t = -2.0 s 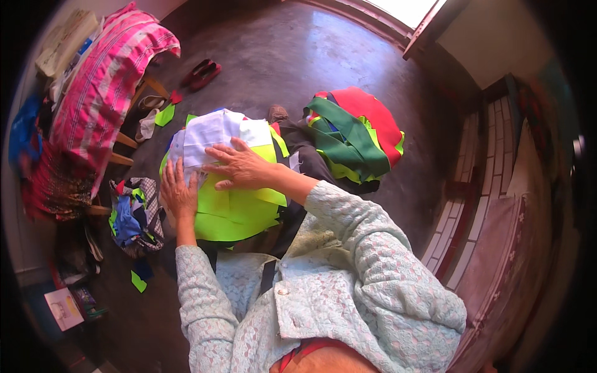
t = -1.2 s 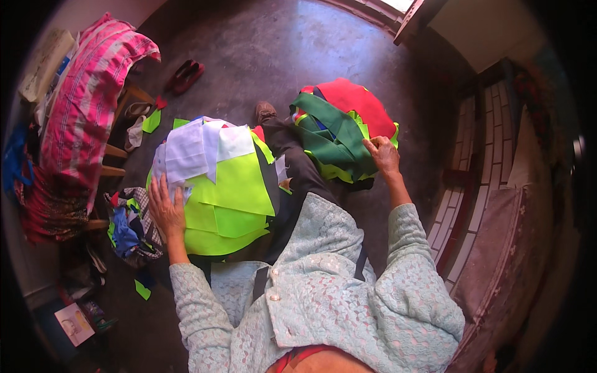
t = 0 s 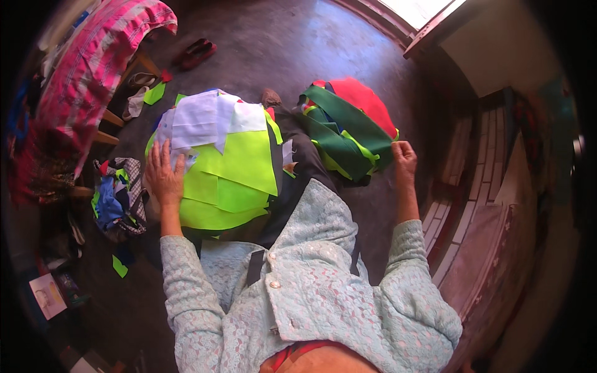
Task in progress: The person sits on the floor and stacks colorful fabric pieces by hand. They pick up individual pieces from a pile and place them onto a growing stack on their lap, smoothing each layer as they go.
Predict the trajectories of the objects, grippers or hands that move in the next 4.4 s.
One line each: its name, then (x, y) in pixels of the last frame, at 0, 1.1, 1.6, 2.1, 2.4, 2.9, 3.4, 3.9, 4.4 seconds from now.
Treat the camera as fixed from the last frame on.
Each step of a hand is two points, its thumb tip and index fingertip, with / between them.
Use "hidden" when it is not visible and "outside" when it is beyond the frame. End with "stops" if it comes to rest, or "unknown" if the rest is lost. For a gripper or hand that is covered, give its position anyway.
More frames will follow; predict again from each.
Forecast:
dark green fabric strip: (353, 121) (258, 212) (183, 195) (214, 180) (213, 183) (218, 184) (223, 195) (233, 196) (238, 194)
left hand: (181, 156)/(165, 140) (240, 196)/(236, 183) (113, 222)/(106, 216) (171, 221)/(167, 216) (165, 217)/(160, 212) (202, 204)/(196, 197) (193, 218)/(190, 216) (209, 205)/(200, 194) (218, 203)/(207, 184)
right hand: (393, 143)/(392, 147) (336, 188)/(329, 184) (307, 132)/(307, 131) (283, 148)/(282, 139) (286, 151)/(281, 138) (296, 147)/(290, 138) (286, 157)/(283, 154) (285, 165)/(283, 157) (293, 160)/(293, 150)

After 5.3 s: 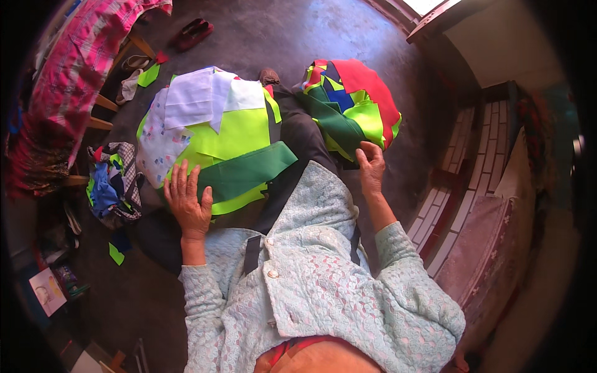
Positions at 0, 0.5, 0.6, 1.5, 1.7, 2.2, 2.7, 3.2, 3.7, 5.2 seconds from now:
dark green fabric strip: (338, 126) (340, 129) (342, 130) outside (83, 51) (190, 159) (207, 150) (211, 149) (228, 146) (228, 146)
wide neon yellow fabric piece: (367, 120) (367, 120) (367, 120) (367, 120) (367, 120) (367, 120) (367, 120) (367, 120) (367, 120) (343, 127)
left hand: (209, 187)/(197, 167) (208, 187)/(196, 167) (209, 187)/(197, 167) (215, 183)/(202, 164) (215, 183)/(202, 163) (218, 183)/(203, 165) (216, 185)/(196, 170) (214, 184)/(190, 166) (213, 184)/(190, 167) (216, 158)/(201, 135)
right hand: (355, 150)/(361, 142) (357, 152)/(365, 153) (361, 151)/(366, 154) outside outside (242, 128)/(240, 120) (265, 125)/(270, 111) (270, 128)/(276, 114) (280, 118)/(285, 106) (348, 124)/(353, 112)

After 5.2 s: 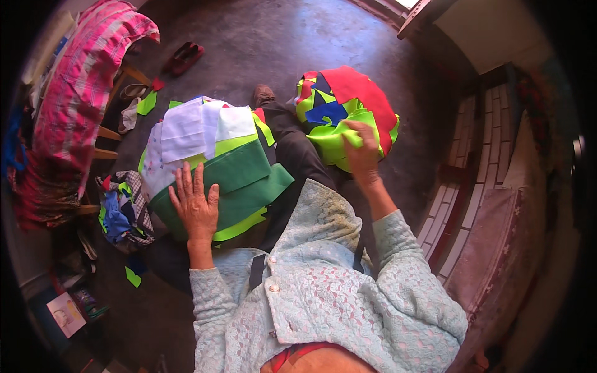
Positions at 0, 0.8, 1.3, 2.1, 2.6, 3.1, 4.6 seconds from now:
wide neon yellow fabric piece: (338, 140) (351, 134) (348, 136) (345, 136) (367, 122) (202, 86) (203, 142)
left hand: (216, 185)/(199, 165) (217, 185)/(199, 165) (217, 185)/(199, 165) (220, 184)/(202, 164) (223, 183)/(205, 162) (223, 180)/(205, 160) (216, 188)/(196, 176)
right hand: (341, 138)/(344, 125) (379, 128)/(383, 132) (373, 136)/(378, 135) (368, 136)/(374, 132) (406, 97)/(405, 96) (251, 21)/(234, 20) (214, 171)/(205, 141)

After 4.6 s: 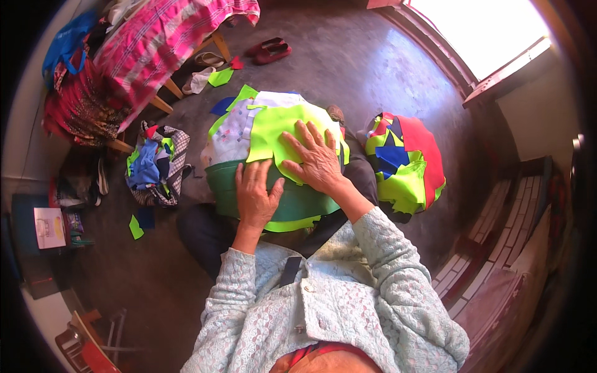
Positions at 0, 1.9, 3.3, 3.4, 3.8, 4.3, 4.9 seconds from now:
wide neon yellow fabric piece: (291, 135) (289, 113) stops
red fabric piece: (423, 147) (423, 147) (445, 128) (442, 128) (422, 147) (381, 160) (304, 135)
left hand: (281, 181)/(266, 162) (277, 181)/(266, 156) (282, 182)/(268, 156) (283, 182)/(268, 155) (299, 184)/(272, 154) (368, 193)/(356, 161) (201, 156)/(206, 139)
right hand: (284, 165)/(287, 134) (420, 189)/(421, 191) (473, 115)/(468, 115) (473, 113)/(467, 112) (470, 105)/(460, 105) (450, 107)/(437, 101) (379, 82)/(375, 74)

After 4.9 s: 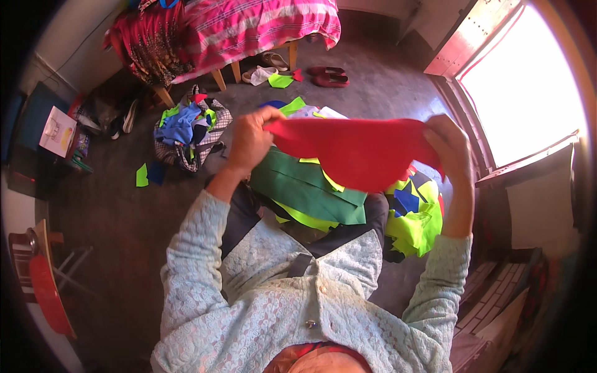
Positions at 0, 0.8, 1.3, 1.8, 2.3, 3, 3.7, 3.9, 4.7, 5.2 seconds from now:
red fabric piece: (359, 151) (309, 151) (309, 152) (306, 153) (310, 155) (324, 158) stops
tapered neon yellow fabric piece: (412, 228) (412, 228) (412, 228) (412, 228) (412, 228) (412, 228) (404, 229) (405, 230) (442, 181) (323, 102)
left hand: (271, 131)/(284, 119) (253, 150)/(260, 140) (250, 153)/(259, 139) (245, 155)/(255, 139) (227, 152)/(231, 133) unknown
right hand: (428, 132)/(428, 126) (355, 149)/(355, 144) (371, 158)/(370, 153) (341, 159)/(355, 134) (320, 174)/(331, 148) (401, 196)/(406, 188) (412, 229)/(421, 231) (413, 232)/(421, 233) (455, 169)/(460, 163) (359, 115)/(363, 103)

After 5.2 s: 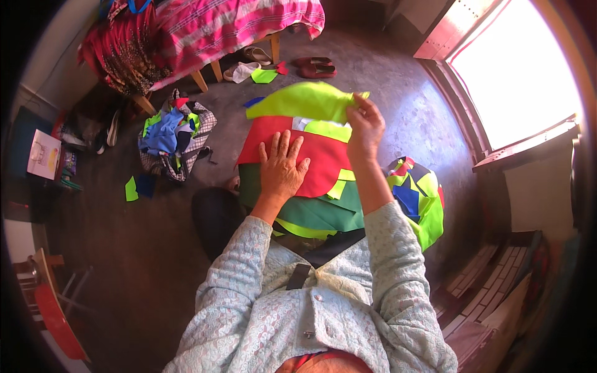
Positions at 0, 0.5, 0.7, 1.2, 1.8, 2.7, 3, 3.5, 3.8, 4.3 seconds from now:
tapered neon yellow fabric piece: (308, 101) (309, 126) (312, 127) (306, 123) (316, 122) (316, 129) stops
blue fabric piece: (407, 198) (407, 198) (407, 198) (407, 198) (407, 198) (407, 198) (404, 192) (446, 195) (427, 169) (295, 107)
left hand: (307, 160)/(299, 138) (304, 160)/(295, 137) (304, 159)/(295, 137) (300, 162)/(289, 138) (289, 159)/(280, 133) unknown
right hand: (349, 111)/(352, 98) (344, 135)/(348, 125) (357, 136)/(363, 124) (301, 155)/(310, 130) (304, 157)/(313, 131) (409, 198)/(414, 197) (405, 197)/(411, 198) (453, 186)/(453, 189) (446, 158)/(443, 152) (325, 104)/(321, 100)

